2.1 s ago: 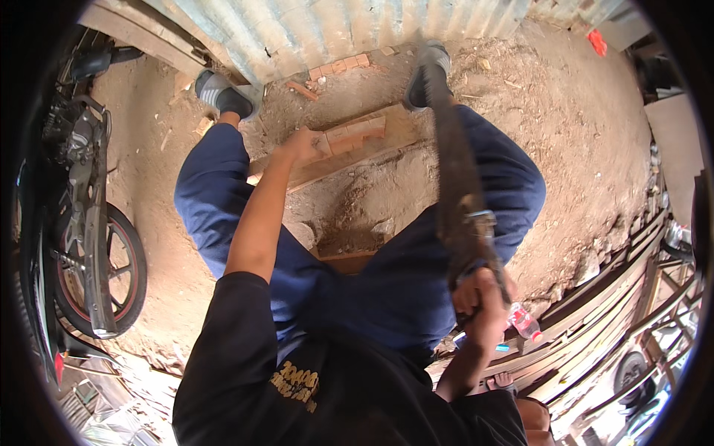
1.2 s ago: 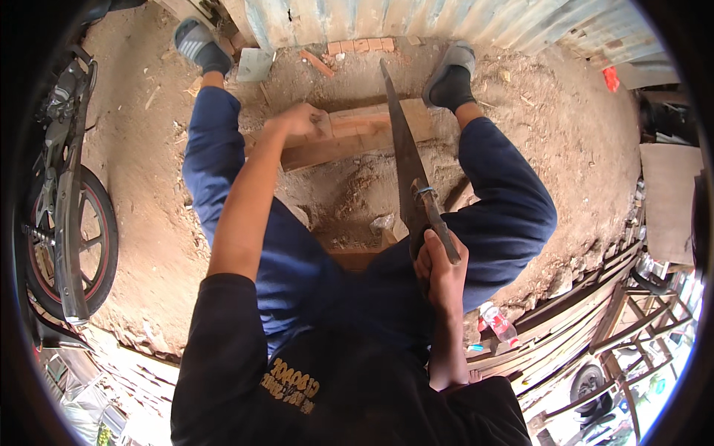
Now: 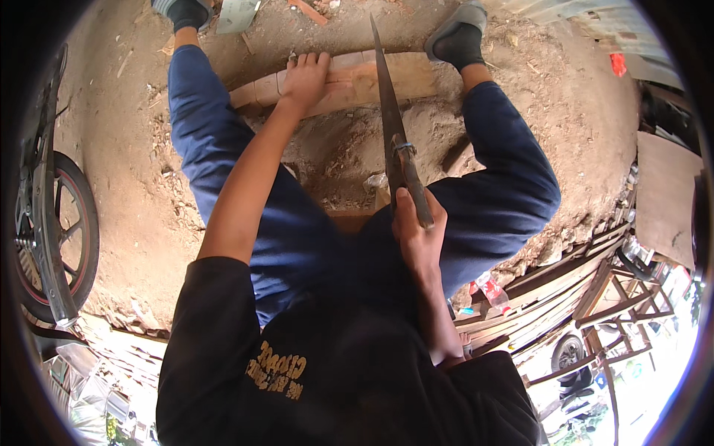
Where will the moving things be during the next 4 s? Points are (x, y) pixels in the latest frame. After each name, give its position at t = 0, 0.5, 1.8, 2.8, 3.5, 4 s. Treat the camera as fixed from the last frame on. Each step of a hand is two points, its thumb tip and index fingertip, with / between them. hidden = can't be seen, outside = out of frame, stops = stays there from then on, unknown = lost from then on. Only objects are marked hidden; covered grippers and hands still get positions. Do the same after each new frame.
hand saw with wooden handle: (395, 132) (387, 126) (390, 156) (401, 154) (397, 159) (387, 148)
left hand: (346, 88)/(322, 61) (320, 79)/(318, 56) (339, 88)/(329, 62) (329, 88)/(327, 54) (329, 88)/(326, 64) (344, 80)/(329, 57)
right hand: (401, 190)/(398, 206) (391, 188)/(401, 208) (394, 217)/(398, 229) (410, 218)/(416, 237) (407, 229)/(414, 248) (392, 212)/(400, 231)

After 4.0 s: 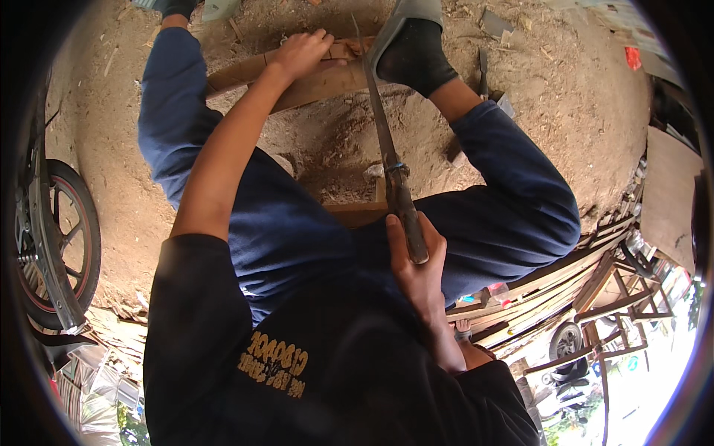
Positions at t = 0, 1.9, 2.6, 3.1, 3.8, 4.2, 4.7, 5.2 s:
hand saw with wooden handle: (388, 147) (409, 184) (413, 178) (403, 176) (402, 172) (401, 173) (389, 152) (393, 134)
notched wooden beam: (292, 59) (302, 70) (305, 64) (303, 66) (302, 67) (301, 68) stops
left hand: (343, 64)/(327, 39) (340, 73)/(335, 51) (343, 68)/(340, 46) (339, 69)/(354, 42) (342, 69)/(343, 43) (335, 67)/(340, 41) stops
right hand: (392, 218)/(399, 237) (425, 272)/(427, 287) (428, 269)/(433, 286) (408, 264)/(415, 281) (406, 246)/(409, 259) (403, 241)/(405, 256) (391, 223)/(394, 234) (394, 208)/(397, 220)

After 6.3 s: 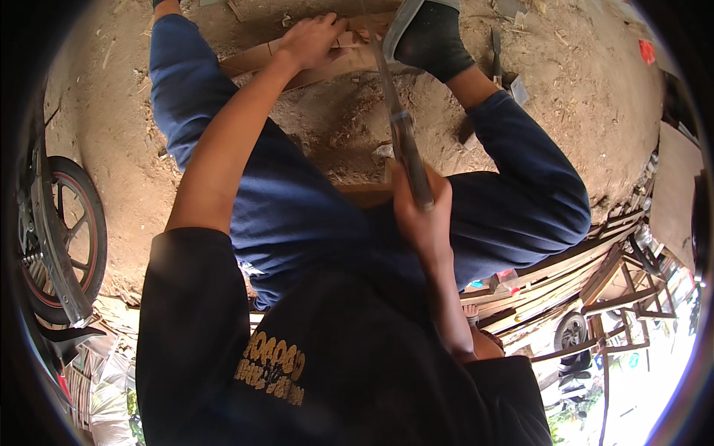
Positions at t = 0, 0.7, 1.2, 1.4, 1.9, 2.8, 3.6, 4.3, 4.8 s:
hand saw with wooden handle: (396, 106) (401, 117) (393, 87) (401, 115) (395, 85) (390, 91) (399, 101) (391, 83) (396, 99)
right hand: (400, 176)/(401, 186) (403, 184)/(404, 195) (393, 153)/(396, 168) (400, 171)/(401, 185) (398, 148)/(397, 160) (395, 160)/(396, 174) (401, 179)/(405, 190) (392, 155)/(391, 165) (401, 160)/(402, 174)

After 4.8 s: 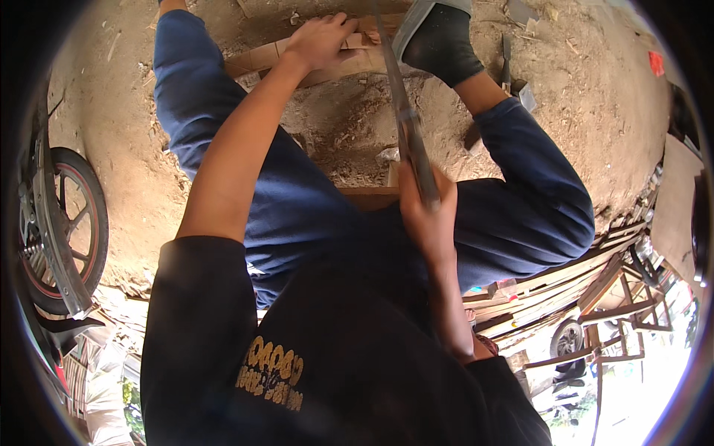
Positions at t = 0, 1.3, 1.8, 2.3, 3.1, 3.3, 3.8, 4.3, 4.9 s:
hand saw with wooden handle: (402, 104) (414, 138) (416, 136) (419, 152) (409, 153) (416, 167) (412, 148) (406, 143) (403, 119)
notched wooden beam: (310, 46) (310, 38) (313, 32) (318, 29) (309, 23) (313, 26) (311, 27) stops
left hand: (357, 50)/(353, 22) (357, 46)/(350, 22) (363, 43)/(348, 13) (363, 44)/(345, 16) (357, 31)/(338, 7) (360, 37)/(341, 13) stops
right hand: (405, 167)/(405, 181) (422, 216)/(422, 231) (423, 219)/(423, 234) (420, 239)/(420, 251) (402, 233)/(407, 249) (411, 244)/(415, 261) (406, 227)/(409, 241) (400, 221)/(405, 233) (400, 198)/(399, 208)

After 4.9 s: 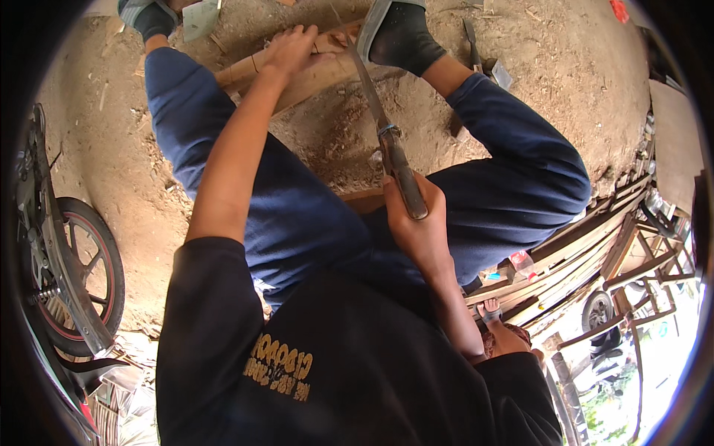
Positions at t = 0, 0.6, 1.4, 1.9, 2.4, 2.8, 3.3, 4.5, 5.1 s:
hand saw with wooden handle: (379, 115) (412, 123) (377, 88) (371, 77) (366, 71) (378, 99) (392, 126) (584, 123) (548, 119)
notched wooden beam: (286, 57) (291, 67) (291, 72) (290, 72) (289, 70) (290, 66) (290, 64) (270, 61) (286, 67)
left hand: (331, 56)/(310, 38) (332, 66)/(317, 47) (342, 72)/(320, 45) (340, 74)/(323, 43) (334, 70)/(323, 40) (333, 65)/(321, 40) (330, 54)/(316, 35) (274, 74)/(268, 50) (292, 79)/(289, 55)
right hand: (391, 189)/(393, 199) (430, 200)/(430, 212) (391, 146)/(397, 161) (381, 128)/(388, 145) (379, 122)/(385, 136) (390, 159)/(393, 174) (408, 195)/(410, 206) (573, 242)/(562, 212) (551, 234)/(539, 220)

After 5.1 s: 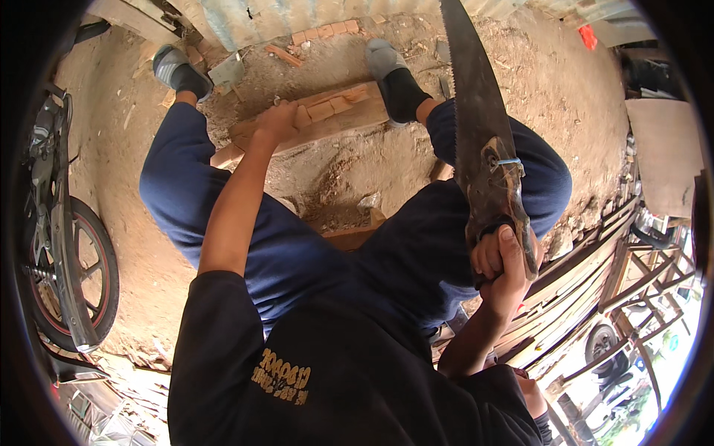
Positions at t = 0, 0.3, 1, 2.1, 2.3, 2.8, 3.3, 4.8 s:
hand saw with wooden handle: (485, 132) (473, 130) (442, 129) (385, 181) stops
left hand: (294, 130)/(293, 110) (296, 127)/(296, 104) (296, 120)/(272, 110) (317, 133)/(309, 108) (317, 134)/(308, 110) (327, 125)/(302, 106) (324, 122)/(302, 100) (324, 117)/(305, 94)
right hand: (506, 226)/(494, 218) (497, 221)/(487, 224) (467, 210)/(466, 223) (407, 242)/(410, 255) (405, 245)/(408, 258) (398, 238)/(406, 253) (394, 247)/(403, 261) (390, 245)/(400, 263)

